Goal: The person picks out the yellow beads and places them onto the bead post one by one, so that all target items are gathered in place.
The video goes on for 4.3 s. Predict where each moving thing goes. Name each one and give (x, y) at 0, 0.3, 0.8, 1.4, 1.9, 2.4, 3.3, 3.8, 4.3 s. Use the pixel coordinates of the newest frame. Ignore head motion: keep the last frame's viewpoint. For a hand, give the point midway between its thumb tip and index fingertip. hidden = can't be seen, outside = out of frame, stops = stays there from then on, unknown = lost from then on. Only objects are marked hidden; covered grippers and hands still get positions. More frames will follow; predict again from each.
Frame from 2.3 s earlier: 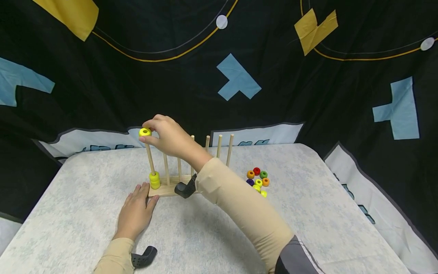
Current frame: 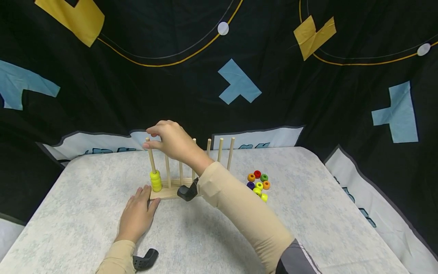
right hand: (142, 140) (147, 135) (181, 135) (218, 159) (244, 178) (253, 193) stops

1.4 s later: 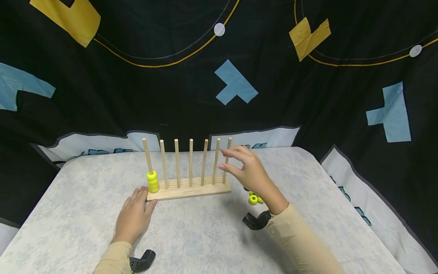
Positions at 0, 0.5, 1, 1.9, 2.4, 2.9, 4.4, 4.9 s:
yellow bead: (260, 200) (260, 200) (261, 197) (262, 196) (262, 197) (262, 197) (263, 176) (250, 141)
right hand: (215, 159) (241, 178) (251, 193) (252, 195) (254, 196) (253, 195) (255, 174) (242, 141)

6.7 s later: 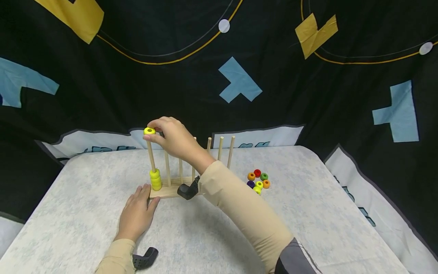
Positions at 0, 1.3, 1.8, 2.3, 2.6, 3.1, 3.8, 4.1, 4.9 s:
yellow bead: (149, 132) (154, 169) stops
right hand: (143, 134) (141, 141) (148, 136) (187, 152) (213, 167) (240, 183) (252, 197) stops

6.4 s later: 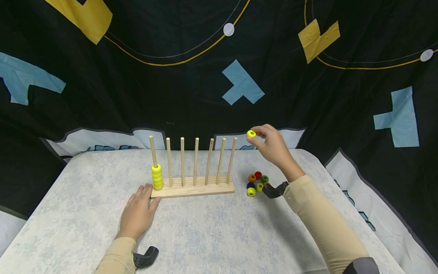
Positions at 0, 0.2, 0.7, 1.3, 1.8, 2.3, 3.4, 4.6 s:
yellow bead: (251, 135) (242, 127) (219, 115) (172, 123) (152, 132) (152, 134) (156, 163) (156, 163)
right hand: (243, 136) (234, 129) (212, 117) (166, 127) (147, 136) (145, 138) (148, 139) (221, 164)

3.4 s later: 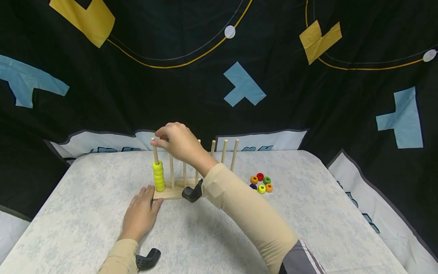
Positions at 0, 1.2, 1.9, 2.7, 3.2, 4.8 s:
right hand: (150, 141) (223, 165) (249, 191) (244, 191) (243, 195) (242, 191)

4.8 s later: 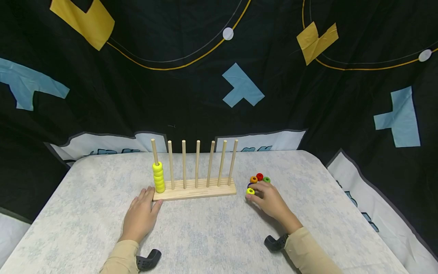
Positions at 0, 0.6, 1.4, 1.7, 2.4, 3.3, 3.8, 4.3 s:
yellow bead: (250, 192) (251, 181) (239, 134) (217, 130) (167, 130) (153, 136) stops
right hand: (242, 191) (243, 180) (231, 136) (209, 132) (160, 133) (146, 138) stops

